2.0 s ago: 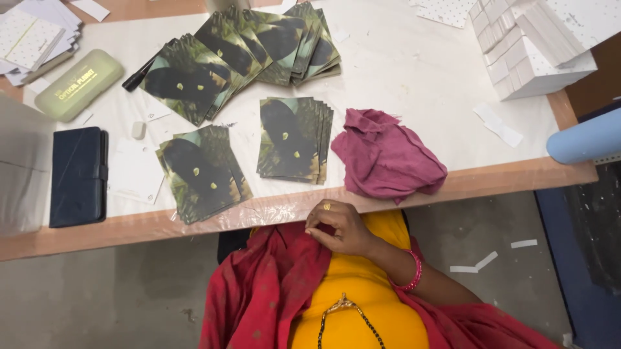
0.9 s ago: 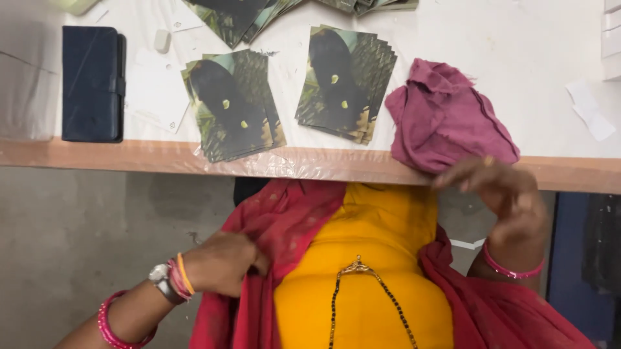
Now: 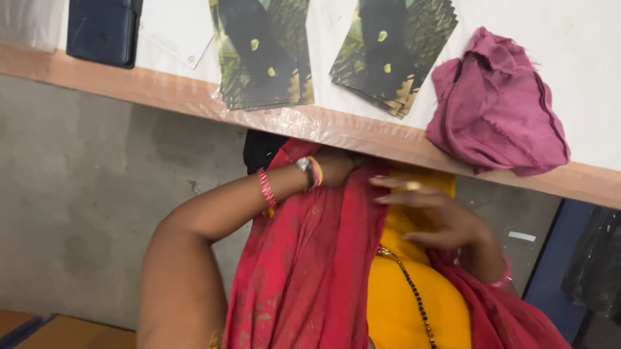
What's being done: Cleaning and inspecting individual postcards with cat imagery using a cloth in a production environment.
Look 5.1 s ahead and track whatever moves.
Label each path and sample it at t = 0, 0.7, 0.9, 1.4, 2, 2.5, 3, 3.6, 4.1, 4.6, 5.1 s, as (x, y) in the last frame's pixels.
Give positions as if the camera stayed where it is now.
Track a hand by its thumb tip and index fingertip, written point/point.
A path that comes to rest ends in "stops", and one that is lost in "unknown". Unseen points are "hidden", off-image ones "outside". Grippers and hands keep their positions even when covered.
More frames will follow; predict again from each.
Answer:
pink cloth: (497, 107) (507, 105) (505, 100) (500, 118) (474, 124) (476, 117) (473, 110) (486, 113) (490, 120) (505, 115) (514, 99)
black cat postcard: (385, 41) (385, 41) (385, 41) (385, 41) (385, 41) (385, 41) (379, 29) (382, 33) (385, 52) (383, 58) (384, 42)
left hand: (352, 169)/(374, 153) (401, 101)/outside (403, 104)/outside (441, 92)/(442, 18) (449, 94)/(441, 47) (421, 59)/(410, 32) (386, 79)/outside (356, 44)/(358, 32) (362, 55)/(367, 32) (361, 64)/(368, 40) (357, 72)/(357, 46)
right hand: (405, 237)/(384, 203) (462, 85)/(496, 63) (495, 84)/(506, 80) (528, 125)/(525, 87) (474, 94)/(483, 95) (514, 91)/(505, 81) (435, 89)/(469, 50) (465, 98)/(495, 64) (390, 89)/(386, 75) (402, 45)/(407, 36) (423, 16)/(427, 2)

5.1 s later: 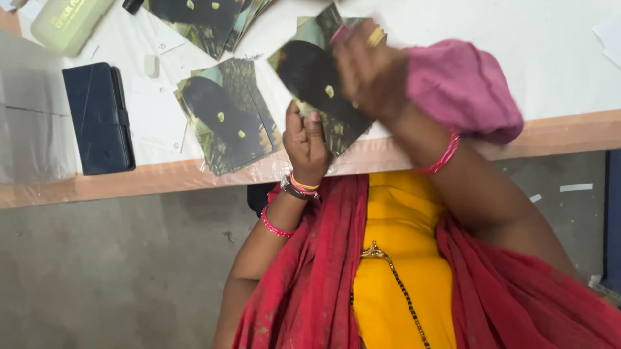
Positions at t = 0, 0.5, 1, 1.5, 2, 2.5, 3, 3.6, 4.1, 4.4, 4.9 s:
pink cloth: (456, 89) (473, 102) (481, 83) (465, 91) (473, 89) (486, 91) (483, 101) (497, 90) (475, 93) (506, 84) (477, 81)
black cat postcard: (328, 82) (373, 74) (361, 87) (353, 88) (368, 105) (374, 110) (373, 110) (369, 103) (380, 60) (406, 89) (281, 95)
left hand: (312, 116)/(305, 95) (355, 126)/(339, 98) (351, 128)/(341, 102) (346, 123)/(338, 97) (350, 126)/(345, 93) (365, 137)/(363, 99) (359, 134)/(361, 103) (351, 132)/(353, 97) (349, 116)/(365, 95) (367, 133)/(373, 115) (314, 127)/(324, 121)
right hand: (345, 55)/(343, 45) (379, 62)/(386, 55) (375, 56)/(377, 46) (364, 63)/(367, 52) (527, 16)/(528, 25) (378, 84)/(382, 76) (380, 104)/(375, 97) (420, 51)/(414, 53) (350, 65)/(354, 53) outside/(422, 3) outside

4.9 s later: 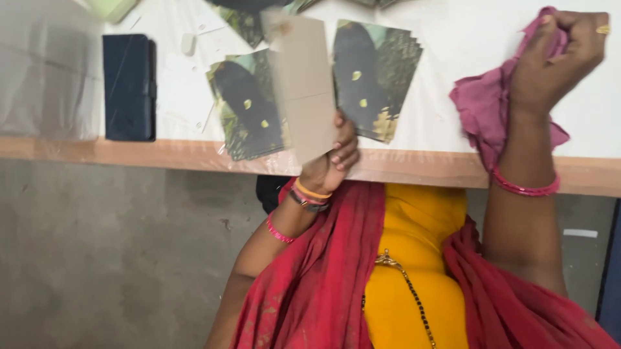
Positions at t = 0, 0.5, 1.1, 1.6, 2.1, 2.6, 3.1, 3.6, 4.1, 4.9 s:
pink cloth: (497, 102) (494, 96) (487, 98) (488, 102) (489, 103) (484, 94) (495, 120) (493, 123) (494, 122) (497, 106)
black cat postcard: (303, 87) (277, 86) (208, 107) (228, 102) stops
black cat postcard: (363, 76) (363, 76) (363, 76) (363, 76) (355, 72) (364, 88) (401, 106) (404, 116) (404, 117) (286, 86)
left hand: (331, 123)/(342, 119) (244, 123)/(256, 117) (193, 138)/(198, 152) (362, 130)/(308, 66) (355, 110)/(301, 49) (328, 97)/(330, 73) (398, 157)/(363, 88) (397, 159)/(380, 100) (394, 160)/(382, 101) (238, 102)/(315, 66)
right hand: (552, 24)/(547, 26) (543, 22)/(532, 10) (532, 28)/(529, 26) (539, 26)/(539, 29) (535, 29)/(532, 32) (525, 23)/(521, 37) (413, 126)/(415, 125) (412, 136)/(405, 125) (412, 144)/(404, 128) (428, 73)/(429, 78)

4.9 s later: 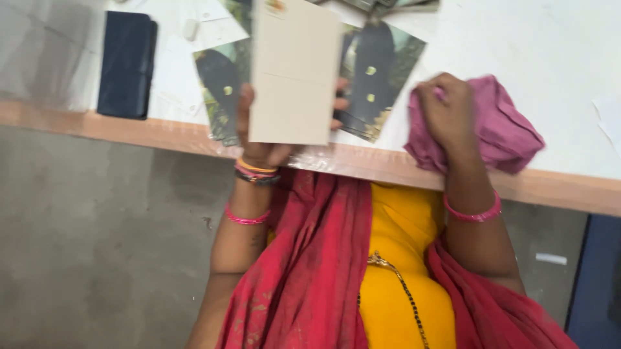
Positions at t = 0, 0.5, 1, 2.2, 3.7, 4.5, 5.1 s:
pink cloth: (483, 124) (459, 128) (461, 132) (456, 117) (461, 112) (472, 108) (483, 110)
black cat postcard: (294, 73) (348, 97) (361, 92) (360, 103) (360, 97) (352, 86) (386, 112)
left hand: (242, 85)/(319, 62) (284, 94)/(368, 86) (331, 99)/(337, 88) (331, 106)/(336, 91) (331, 100)/(336, 90) (319, 102)/(322, 89) (359, 135)/(367, 115)
right hand: (424, 86)/(423, 91) (483, 86)/(472, 97) (485, 89)/(478, 100) (352, 86)/(346, 75) (386, 75)/(384, 70) (499, 45)/(495, 48) (404, 31)/(411, 25)

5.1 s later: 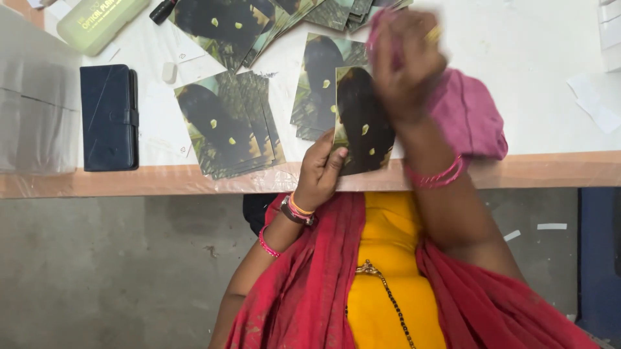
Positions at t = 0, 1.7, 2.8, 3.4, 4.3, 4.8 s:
pink cloth: (458, 109) (450, 109) (457, 108) (452, 108) (446, 112) (441, 111)
black cat postcard: (367, 121) (342, 97) (285, 91) (215, 118) stops
black cat postcard: (322, 78) (322, 78) (322, 78) (322, 78) (358, 104) (341, 100)
left hand: (343, 147)/(348, 126) (312, 131)/(325, 113) (249, 139)/(251, 118) (244, 135)/(214, 123) (324, 120)/(324, 117) (321, 109)/(320, 103)
right hand: (369, 43)/(375, 37) (515, 29)/(519, 41) (494, 47)/(490, 35) (485, 45)/(479, 37) (477, 42)/(476, 35) (462, 52)/(466, 47)

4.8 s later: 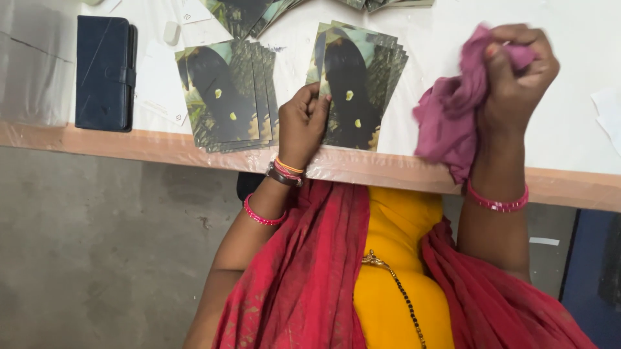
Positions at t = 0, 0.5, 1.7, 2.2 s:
pink cloth: (456, 111) (454, 120) (445, 109) (447, 103)
black cat postcard: (351, 89) (340, 101) (347, 99) (358, 103)
left hand: (329, 95)/(329, 88) (329, 99)/(324, 78) stops
right hand: (488, 49)/(493, 45) (353, 81)/(347, 71) (342, 91)/(337, 74) (342, 54)/(342, 46)

